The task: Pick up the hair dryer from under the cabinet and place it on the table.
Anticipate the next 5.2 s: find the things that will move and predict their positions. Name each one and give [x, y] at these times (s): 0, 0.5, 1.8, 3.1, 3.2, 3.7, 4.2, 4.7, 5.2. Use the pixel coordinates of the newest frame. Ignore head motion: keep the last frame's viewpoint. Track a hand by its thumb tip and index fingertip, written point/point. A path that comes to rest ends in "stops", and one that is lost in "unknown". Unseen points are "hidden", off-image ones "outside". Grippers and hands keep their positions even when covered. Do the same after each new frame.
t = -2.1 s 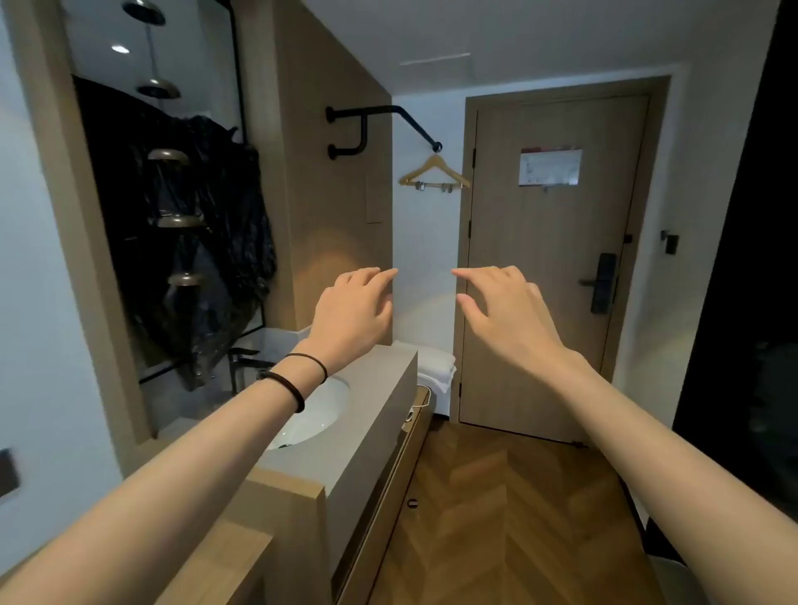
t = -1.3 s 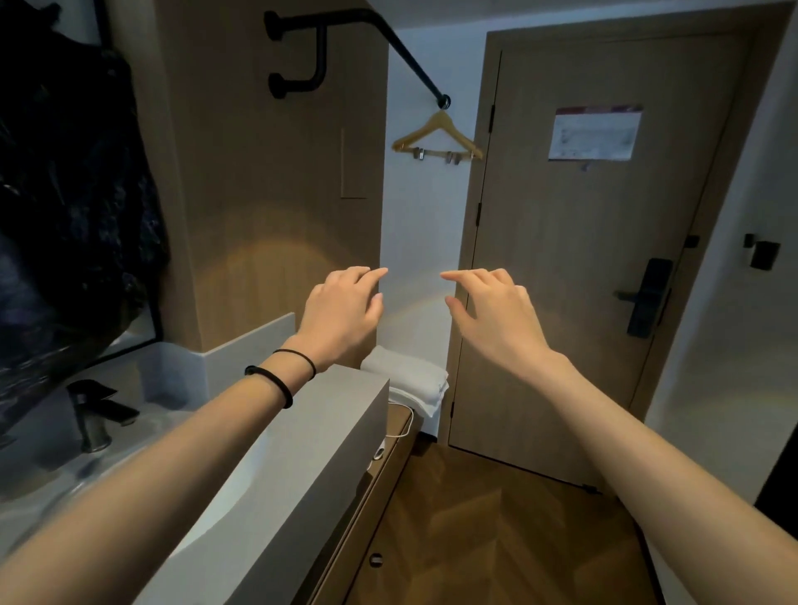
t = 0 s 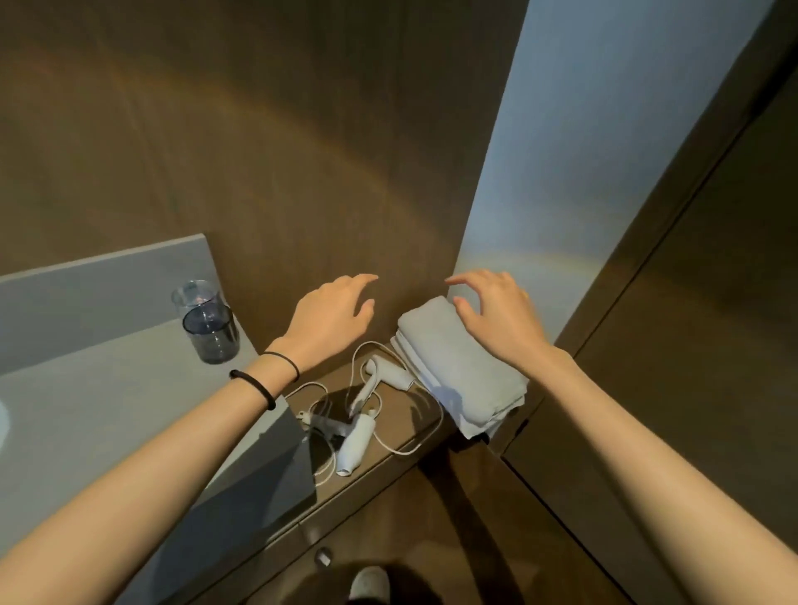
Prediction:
white folding hair dryer with cord: [353, 439] [353, 439] [353, 439] [356, 439] [356, 440] [371, 399] [414, 400] [398, 555] outside
left hand: [373, 295]/[377, 268] [360, 281]/[354, 268] [355, 423]/[320, 419] [360, 452]/[333, 442] [357, 454]/[332, 441] [379, 415]/[350, 402] [421, 424]/[395, 408] outside/[360, 561] outside
right hand: [456, 293]/[446, 277] [404, 269]/[395, 261] [337, 382]/[315, 393] [332, 423]/[321, 435] [333, 420]/[322, 429] [342, 379]/[330, 389] [385, 358]/[371, 371] [378, 471]/[355, 481] outside

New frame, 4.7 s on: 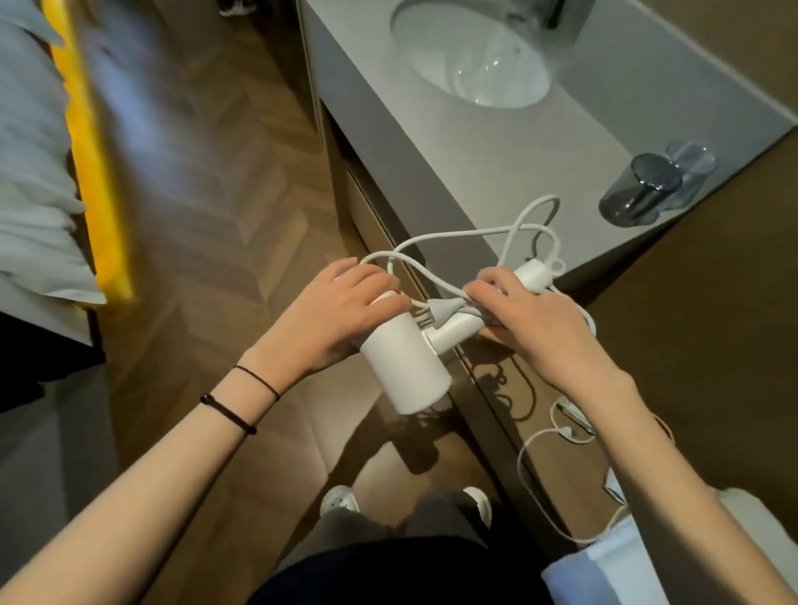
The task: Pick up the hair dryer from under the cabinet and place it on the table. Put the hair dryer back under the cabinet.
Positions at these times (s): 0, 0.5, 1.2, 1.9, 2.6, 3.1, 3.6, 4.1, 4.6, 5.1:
white folding hair dryer with cord: [409, 352] [294, 196] outside outside outside outside outside outside stops
left hand: [372, 338]/[408, 298] [279, 197]/[293, 150] [220, 0]/outside outside outside outside outside outside outside outside
right hand: [487, 336]/[476, 303] [363, 188]/[352, 158] outside outside outside outside outside outside outside outside

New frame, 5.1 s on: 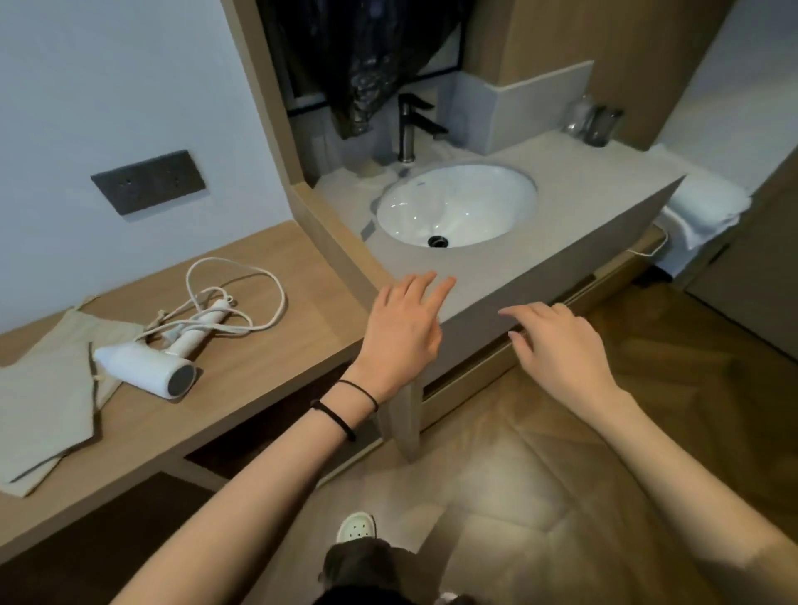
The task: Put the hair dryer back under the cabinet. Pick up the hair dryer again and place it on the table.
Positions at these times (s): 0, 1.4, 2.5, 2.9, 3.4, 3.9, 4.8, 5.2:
left hand: [434, 318]/[449, 273] outside [734, 146]/[720, 135] [712, 148]/[689, 142] [661, 169]/[641, 161] [622, 200]/[603, 190] [599, 224]/[586, 211] [610, 211]/[594, 200]
right hand: [510, 330]/[502, 306] outside [788, 137]/[779, 127] [741, 139]/[726, 131] [682, 162]/[667, 153] [638, 196]/[627, 183] [616, 215]/[606, 193] [623, 194]/[615, 182]

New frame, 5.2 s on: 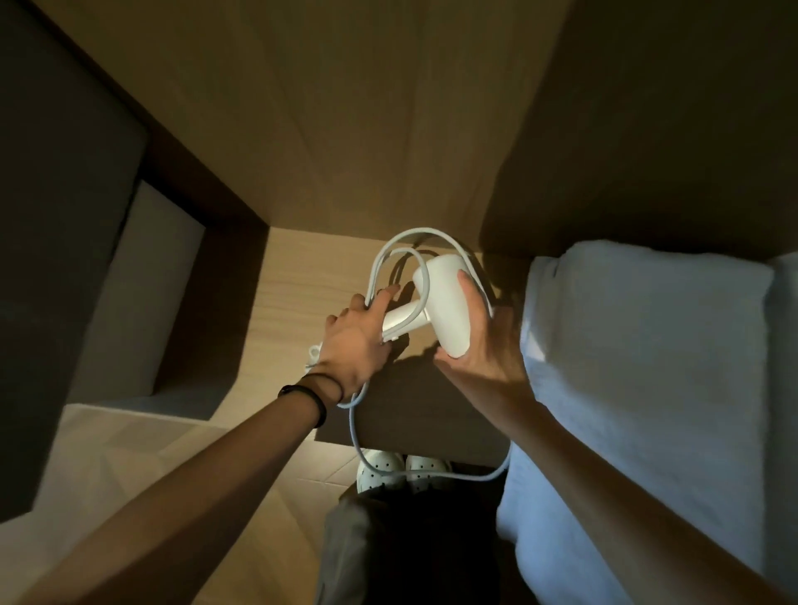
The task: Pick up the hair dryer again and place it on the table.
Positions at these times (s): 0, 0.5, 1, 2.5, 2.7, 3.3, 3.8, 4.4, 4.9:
white hair dryer with looped cord: [440, 306] [428, 339] hidden hidden hidden hidden hidden hidden hidden
left hand: [391, 338]/[393, 282] [336, 421]/[358, 295] unknown
right hand: [445, 334]/[473, 286] [429, 431]/[501, 285] unknown

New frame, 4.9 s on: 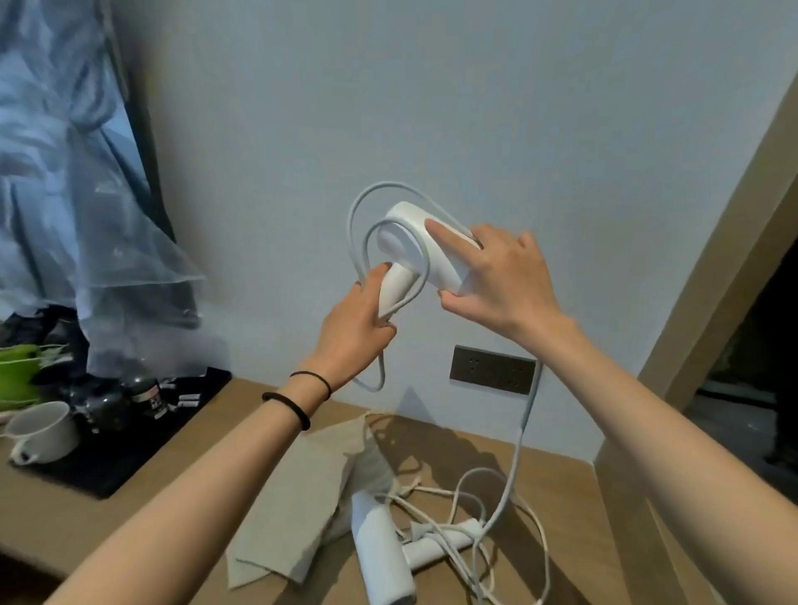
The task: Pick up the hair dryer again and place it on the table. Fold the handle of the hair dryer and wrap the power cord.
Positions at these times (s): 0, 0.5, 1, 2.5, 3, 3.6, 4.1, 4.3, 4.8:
white folding hair dryer with cord: [388, 553] [388, 553] [388, 553] [389, 570] [381, 578] [381, 359] [355, 338] [352, 337] [358, 340]
white hair dryer with looped cord: [421, 251] [368, 323] [368, 399] [360, 427] stops
left hand: [387, 321]/[389, 264] [351, 380]/[364, 338] [351, 449]/[361, 415] [354, 561]/[389, 543] [359, 552]/[382, 525] [372, 386]/[369, 345] [358, 347]/[353, 308] [353, 344]/[351, 312] [364, 338]/[343, 311]
right hand: [446, 288]/[436, 219] [392, 357]/[393, 306] [384, 441]/[390, 396] [442, 545]/[427, 532] [483, 544]/[484, 542] [417, 415]/[431, 402] [392, 386]/[397, 356] [387, 383]/[395, 356] [379, 365]/[396, 343]

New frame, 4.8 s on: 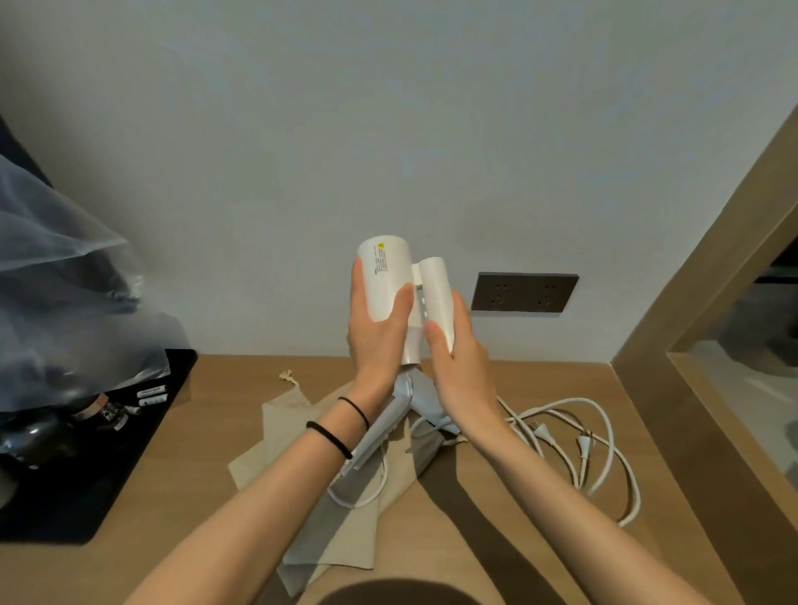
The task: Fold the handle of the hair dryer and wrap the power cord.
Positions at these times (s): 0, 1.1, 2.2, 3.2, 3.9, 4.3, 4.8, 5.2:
white folding hair dryer with cord: [394, 289] [449, 354] [437, 333] [437, 280] [410, 298] [421, 270] [445, 260] [455, 258]
left hand: [407, 286]/[360, 253] [460, 371]/[466, 293] [444, 311]/[385, 246] [410, 252]/[391, 261] [375, 294]/[368, 286] [379, 265]/[375, 256] [407, 255]/[390, 240] [420, 249]/[401, 242]
right hand: [434, 318]/[444, 285] [474, 366]/[475, 371] [465, 323]/[459, 327] [434, 344]/[424, 363] [543, 332]/[573, 363] [576, 192]/[584, 219] [438, 329]/[422, 326] [431, 302]/[418, 324]

